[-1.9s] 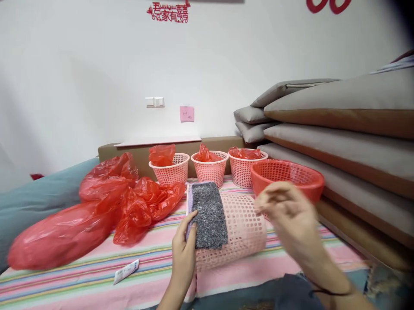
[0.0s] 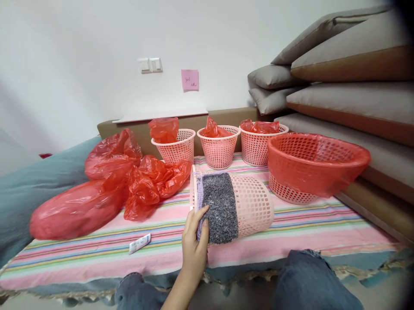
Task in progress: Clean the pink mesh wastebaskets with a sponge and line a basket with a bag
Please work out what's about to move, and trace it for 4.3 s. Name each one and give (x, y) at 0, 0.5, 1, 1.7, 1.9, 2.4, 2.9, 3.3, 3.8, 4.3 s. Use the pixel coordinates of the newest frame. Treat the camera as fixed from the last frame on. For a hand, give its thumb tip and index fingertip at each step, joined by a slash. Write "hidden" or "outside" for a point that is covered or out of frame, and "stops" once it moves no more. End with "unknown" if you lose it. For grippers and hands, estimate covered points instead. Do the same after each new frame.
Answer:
pink mesh wastebasket: (233, 207) (232, 210) (229, 211) (229, 209) (229, 209) (226, 210) (222, 209) (222, 210) (225, 213) (228, 215)
gray and purple sponge cloth: (217, 208) (217, 211) (219, 212) (217, 213) (212, 213) (216, 214) (242, 189) (236, 191) (228, 199) (227, 202)
left hand: (204, 221)/(208, 209) (204, 223)/(208, 211) (204, 225)/(208, 212) (200, 218)/(206, 211) (195, 218)/(203, 206) (210, 220)/(208, 202) (202, 222)/(209, 213) (200, 221)/(206, 212) (190, 205)/(207, 206) (208, 206)/(206, 200)

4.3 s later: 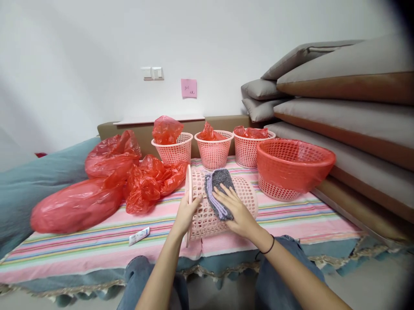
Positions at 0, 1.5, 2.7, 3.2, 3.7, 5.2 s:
pink mesh wastebasket: (221, 202) (222, 183) (211, 188) (214, 187) (214, 187) hidden
gray and purple sponge cloth: (221, 193) (217, 179) (237, 176) (214, 185) (212, 184) (215, 184)
left hand: (204, 195)/(203, 191) (206, 188)/(209, 183) (201, 196)/(202, 188) (205, 196)/(200, 184) (211, 205)/(208, 188) unknown
right hand: (223, 216)/(210, 193) (215, 194)/(214, 175) (230, 185)/(234, 172) (216, 201)/(214, 183) (210, 203)/(207, 184) (214, 204)/(211, 184)

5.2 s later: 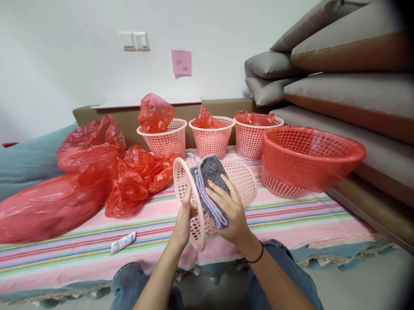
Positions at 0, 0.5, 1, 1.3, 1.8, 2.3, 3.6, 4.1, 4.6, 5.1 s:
pink mesh wastebasket: hidden (215, 195) (218, 194) (217, 193) (215, 191) (210, 191) (212, 202) (216, 205) (211, 200) (209, 196)
gray and purple sponge cloth: (212, 189) (256, 173) (256, 171) (218, 187) (220, 184) (239, 177) (246, 179) (259, 178) (245, 181) (225, 187)
right hand: (210, 214)/(206, 189) (248, 185)/(250, 170) (248, 184)/(249, 169) (215, 213)/(212, 189) (222, 203)/(221, 182) (238, 194)/(234, 177) (242, 196)/(241, 178) (253, 190)/(252, 176) (243, 197)/(241, 180) (227, 209)/(224, 189)

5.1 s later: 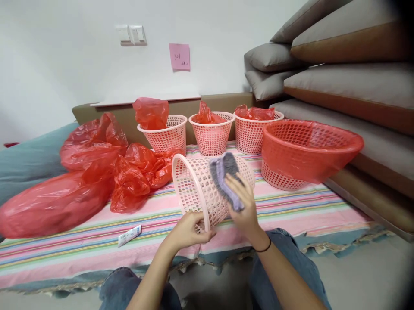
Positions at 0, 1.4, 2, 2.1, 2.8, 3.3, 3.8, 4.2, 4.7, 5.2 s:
gray and purple sponge cloth: (226, 179) (256, 169) (252, 162) (254, 164) (253, 163) (230, 173) (235, 183) (235, 184) (233, 186) (231, 186)
left hand: (211, 235)/(211, 233) (212, 212)/(213, 196) (213, 208)/(210, 190) (214, 207)/(213, 191) (229, 230)/(226, 203) (209, 201)/(196, 175) (219, 210)/(213, 184) (216, 200)/(214, 183) (216, 198)/(215, 192) (221, 202)/(219, 196)
right hand: (229, 199)/(225, 181) (249, 181)/(249, 166) (249, 171)/(248, 160) (250, 172)/(250, 161) (251, 173)/(251, 161) (229, 199)/(226, 173) (231, 184)/(227, 167) (226, 188)/(227, 166) (230, 188)/(222, 170) (224, 187)/(222, 170)

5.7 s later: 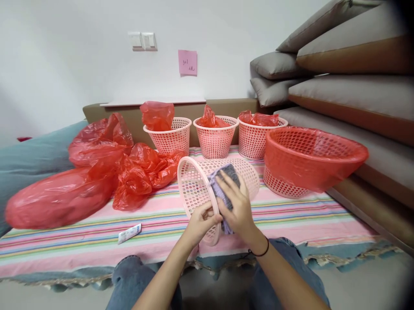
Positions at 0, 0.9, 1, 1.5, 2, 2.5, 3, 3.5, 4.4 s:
gray and purple sponge cloth: (224, 194) (253, 185) (253, 184) (241, 186) (219, 193) (252, 183) (250, 183) (225, 188) (252, 183)
left hand: (224, 217)/(225, 209) (225, 238)/(220, 225) (226, 241)/(224, 225) (228, 242)/(226, 226) (224, 235)/(218, 225) (222, 248)/(222, 238) (213, 190)/(205, 169) (219, 214)/(210, 182) (221, 239)/(212, 195)
right hand: (221, 195)/(217, 177) (249, 174)/(248, 163) (250, 175)/(248, 164) (239, 181)/(235, 167) (215, 208)/(204, 188) (251, 173)/(252, 164) (245, 177)/(249, 165) (222, 193)/(217, 176) (250, 176)/(250, 164)

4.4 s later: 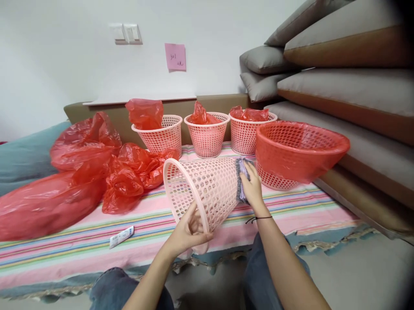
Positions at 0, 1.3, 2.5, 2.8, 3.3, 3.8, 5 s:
gray and purple sponge cloth: (243, 179) (225, 186) (242, 181) (210, 198) (240, 183) (239, 181) (246, 182)
left hand: (212, 237)/(204, 193) (211, 235)/(209, 199) (207, 220)/(214, 206) (204, 220)/(212, 210) (221, 235)/(221, 227) (219, 236)/(217, 229) (218, 225)/(219, 194)
right hand: (241, 172)/(240, 161) (224, 182)/(220, 168) (240, 172)/(238, 162) (201, 206)/(192, 188) (237, 176)/(236, 163) (238, 173)/(235, 162) (245, 173)/(243, 163)

